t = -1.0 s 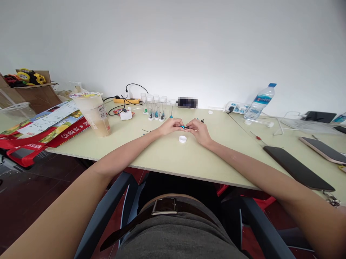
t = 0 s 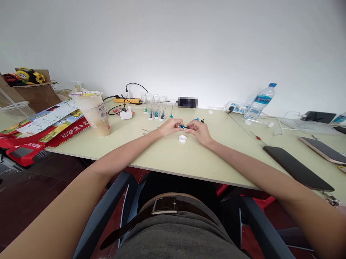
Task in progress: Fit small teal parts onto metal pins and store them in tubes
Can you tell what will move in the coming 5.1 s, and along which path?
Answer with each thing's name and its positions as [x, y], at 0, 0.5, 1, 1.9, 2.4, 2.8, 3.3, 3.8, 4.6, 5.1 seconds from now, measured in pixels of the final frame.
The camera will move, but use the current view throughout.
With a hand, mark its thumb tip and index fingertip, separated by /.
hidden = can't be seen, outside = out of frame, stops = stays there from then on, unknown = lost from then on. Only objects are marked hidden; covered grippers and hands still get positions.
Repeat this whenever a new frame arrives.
right hand: [186, 130]/[187, 128] [186, 129]/[188, 127] [188, 125]/[189, 126] [190, 124]/[184, 124] [189, 125]/[185, 127] [192, 126]/[186, 122] [191, 126]/[185, 123] [193, 129]/[185, 126] [191, 130]/[184, 126] [186, 129]/[185, 129]

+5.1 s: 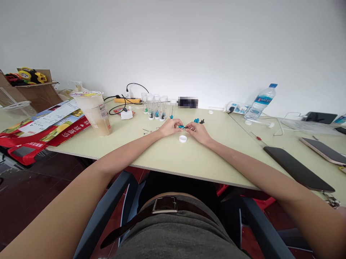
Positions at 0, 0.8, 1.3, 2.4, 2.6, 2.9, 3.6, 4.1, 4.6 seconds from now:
right hand: [186, 129]/[186, 129] [186, 130]/[186, 130] [187, 129]/[186, 128] [192, 122]/[186, 129] [192, 121]/[186, 129] [192, 121]/[186, 127] [192, 121]/[186, 128] [193, 121]/[187, 122] [192, 121]/[185, 126]

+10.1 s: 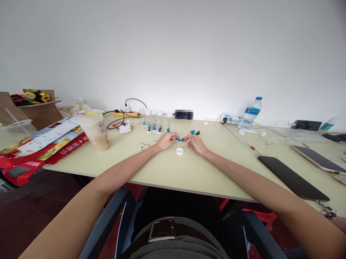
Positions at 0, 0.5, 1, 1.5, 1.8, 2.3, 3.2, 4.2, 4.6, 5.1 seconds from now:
right hand: [190, 133]/[183, 140] [189, 133]/[183, 140] [189, 133]/[183, 140] [189, 133]/[183, 138] [189, 133]/[182, 139] [189, 133]/[183, 140] [183, 141]/[182, 138] [184, 142]/[183, 140] [187, 135]/[182, 139] [188, 134]/[182, 139]

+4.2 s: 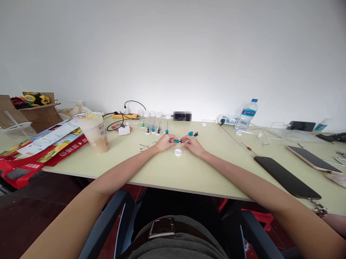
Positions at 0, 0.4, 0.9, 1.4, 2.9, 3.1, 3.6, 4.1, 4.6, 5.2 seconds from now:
right hand: [182, 144]/[181, 141] [185, 136]/[181, 140] stops

